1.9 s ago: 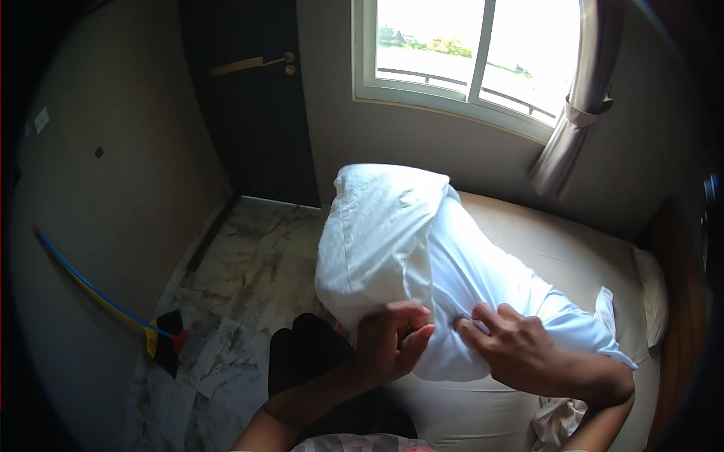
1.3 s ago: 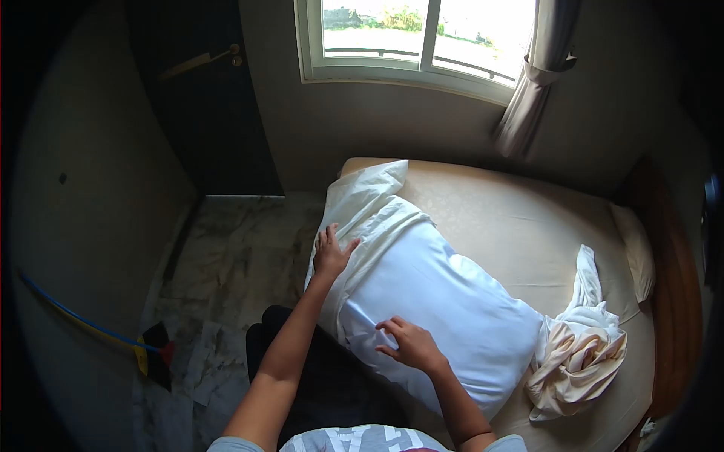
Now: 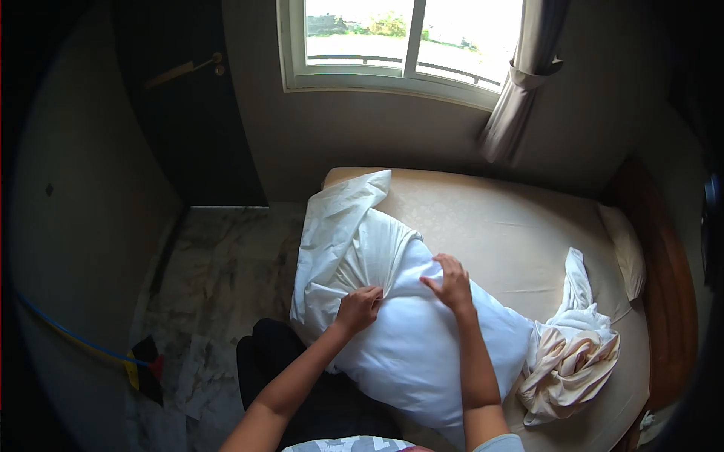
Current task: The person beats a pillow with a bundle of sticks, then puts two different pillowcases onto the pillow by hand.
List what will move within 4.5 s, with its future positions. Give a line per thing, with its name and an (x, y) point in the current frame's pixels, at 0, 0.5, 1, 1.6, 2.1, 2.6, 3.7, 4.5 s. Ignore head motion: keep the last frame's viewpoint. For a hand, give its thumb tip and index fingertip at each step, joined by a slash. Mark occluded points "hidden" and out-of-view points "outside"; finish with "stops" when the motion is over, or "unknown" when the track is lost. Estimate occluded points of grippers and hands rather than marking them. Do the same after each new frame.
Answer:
white pillow: (421, 333) (397, 335) (390, 357) (401, 353) (397, 349) (398, 345) (397, 344) (421, 303)
white zippered pillowcase: (345, 249) (327, 240) (330, 266) (336, 274) (337, 279) (347, 281) (353, 281) (387, 251)
left hand: (378, 297)/(376, 296) (363, 240)/(353, 224) (355, 305)/(347, 292) (372, 278)/(368, 280) (373, 258)/(367, 246) (361, 282)/(353, 273) (324, 341)/(320, 327) (344, 273)/(332, 254)
right hand: (420, 283)/(436, 263) (383, 326)/(402, 294) (382, 321)/(411, 274) (422, 265)/(412, 265) (416, 267)/(413, 274) (424, 267)/(420, 280) (414, 287)/(427, 283) (366, 354)/(376, 312)

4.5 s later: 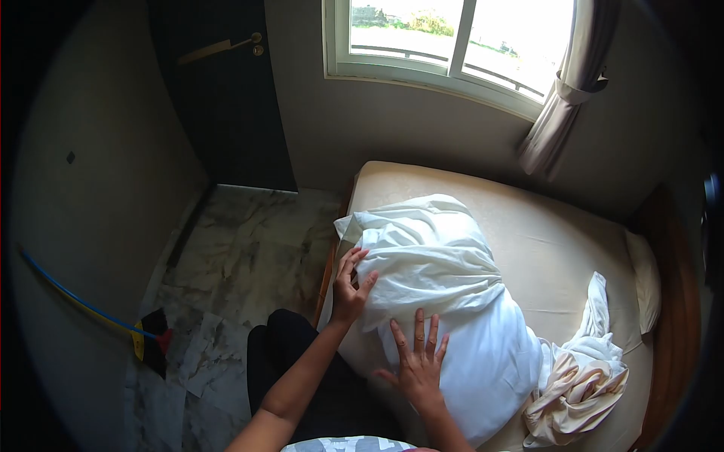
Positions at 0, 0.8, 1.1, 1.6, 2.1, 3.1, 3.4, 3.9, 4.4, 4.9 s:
white pillow: (452, 316) (462, 320) (461, 320) (460, 325) (464, 328) (481, 345) (496, 304) (453, 325) (444, 345) (434, 360)
white zippered pillowcase: (424, 258) (419, 259) (415, 256) (415, 259) (421, 258) (444, 223) (431, 230) (404, 266) (411, 267) (414, 279)
left hand: (376, 275)/(366, 254) (369, 290)/(364, 286) (374, 307)/(367, 292) (377, 314)/(374, 316) (429, 290)/(424, 279) (456, 289)/(456, 261) (399, 299)/(389, 263) (381, 334)/(374, 318) (401, 343)/(401, 330) (439, 265)/(409, 227)
right hand: (388, 362)/(406, 320) (409, 329)/(410, 320) (401, 329)/(401, 316) (396, 339)/(393, 315) (401, 359)/(407, 332) (501, 321)/(522, 298) (442, 335)/(441, 314) (423, 372)/(431, 344) (500, 297)/(517, 286) (460, 351)/(486, 320)

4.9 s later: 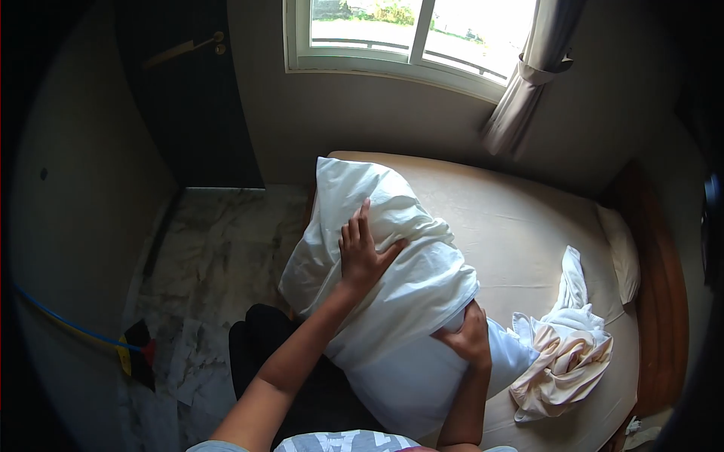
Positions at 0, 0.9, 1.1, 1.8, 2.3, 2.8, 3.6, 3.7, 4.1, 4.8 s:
white pillow: (407, 339) (393, 345) (390, 331) (419, 302) (418, 296) (429, 261) (394, 268) (379, 264) (356, 274) (366, 278)
white zippered pillowcase: (379, 260) (357, 278) (365, 270) (401, 255) (398, 251) (426, 189) (402, 224) (386, 231) (363, 249) (367, 264)
left hand: (402, 244)/(370, 210) (408, 320)/(409, 308) (446, 310)/(447, 298) (387, 335)/(389, 326) (379, 316)/(361, 289) (401, 229)/(386, 203) (346, 274)/(352, 257) (309, 285)/(316, 270) (273, 314)/(273, 301) (280, 361)/(270, 336)
right hand: (432, 328)/(456, 296) (470, 346)/(485, 324) (481, 332)/(493, 342) (442, 326)/(462, 313) (409, 348)/(417, 326) (470, 295)/(479, 291) (402, 283)/(414, 275) (362, 290)/(373, 278) (359, 321)/(362, 303) (426, 329)/(434, 321)

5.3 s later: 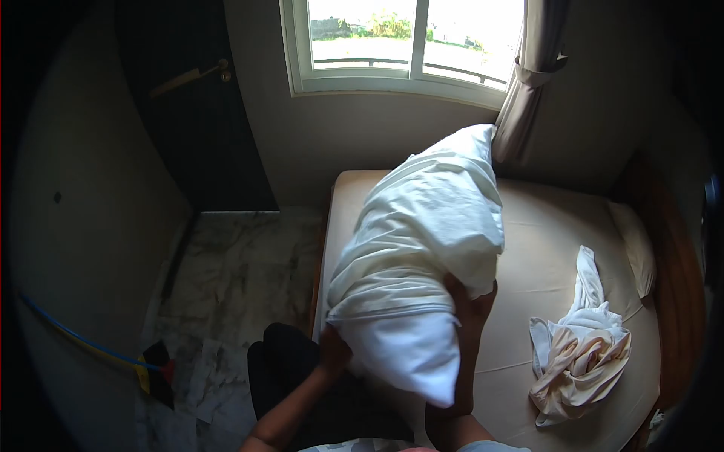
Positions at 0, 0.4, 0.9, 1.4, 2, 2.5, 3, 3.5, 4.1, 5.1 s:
white pillow: (416, 266) (431, 282) (431, 283) (424, 286) (412, 278) (395, 275) (398, 267) stops
white zippered pillowcase: (421, 232) (443, 260) (439, 267) (427, 276) (408, 277) (379, 278) (388, 273) (390, 272) (392, 266) (397, 264)
left hand: (358, 331)/(348, 320) (382, 389)/(383, 378) (370, 308)/(371, 289) (329, 340)/(329, 322) (328, 242)/(327, 227) (244, 259)/(248, 266) (379, 352)/(370, 340) (368, 330)/(369, 326) (380, 349)/(366, 327) (372, 329)/(359, 334)
right hand: (442, 279)/(454, 257) (352, 305)/(352, 286) (400, 334)/(405, 331) (467, 355)/(476, 351) (407, 376)/(420, 374) (387, 351)/(397, 345) (380, 304)/(390, 287) (378, 343)/(390, 330) (380, 336)/(387, 336) (376, 345)/(383, 344)

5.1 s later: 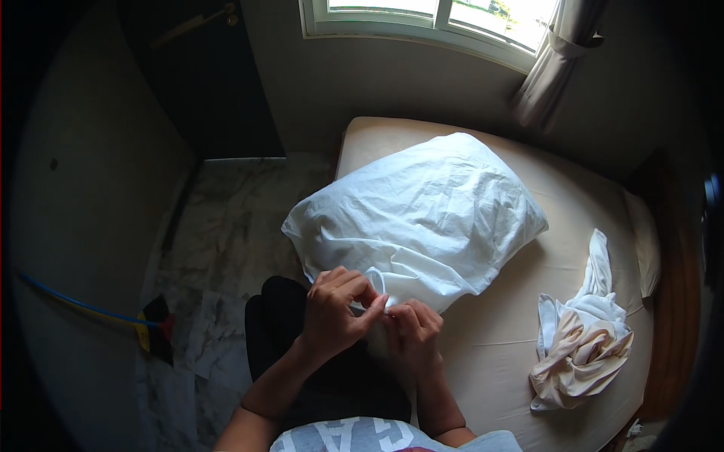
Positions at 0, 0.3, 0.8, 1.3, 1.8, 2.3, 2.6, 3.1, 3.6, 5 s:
white pillow: (416, 220) (416, 220) (416, 220) (416, 220) (416, 220) (416, 220) (416, 220) (405, 227) (418, 236) (421, 273)
white zippered pillowcase: (416, 220) (416, 226) (414, 226) (414, 220) (396, 220) (384, 207) (380, 203) (394, 217) (423, 232) (421, 273)
beige satin pillowcase: (579, 359) (579, 359) (579, 359) (579, 359) (579, 359) (579, 359) (579, 359) (579, 359) (579, 359) (406, 152)
left hand: (382, 296)/(366, 302) (360, 283)/(346, 291) (353, 292)/(340, 298) (337, 284)/(325, 291) (306, 259)/(300, 268) (305, 240)/(297, 246) (251, 223)/(248, 236) (247, 208)/(245, 218) (327, 215)/(313, 196) (377, 120)/(385, 51)
right hand: (384, 314)/(392, 313) (391, 323)/(403, 324) (386, 339)/(405, 343) (370, 323)/(385, 323) (384, 302)/(395, 298) (345, 263)/(354, 271) (360, 259)/(367, 266) (325, 313)/(341, 315) (470, 262)/(484, 270) (393, 54)/(391, 60)

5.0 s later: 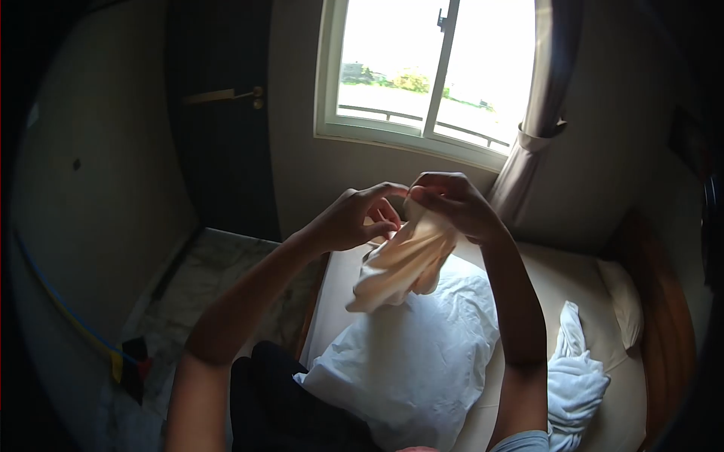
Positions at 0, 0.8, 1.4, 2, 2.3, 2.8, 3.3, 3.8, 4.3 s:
beige satin pillowcase: (405, 258) (346, 259) (334, 285) (342, 271) (347, 327) (338, 323) (300, 321) (341, 286) (264, 238)
left hand: (395, 239)/(404, 188) (311, 211)/(320, 221) (283, 239)/(280, 233) (251, 296)/(246, 281) (264, 336)/(266, 327) (262, 322)/(268, 321) (250, 264)/(274, 267) (182, 248)/(196, 250) (225, 189)/(244, 191)
right hand: (414, 199)/(410, 199) (403, 187)/(397, 182) (400, 224)/(401, 214) (448, 274)/(441, 255) (430, 334)/(424, 327) (430, 314)/(430, 302) (328, 345)/(332, 314) (497, 263)/(489, 255) (314, 253)/(328, 242)

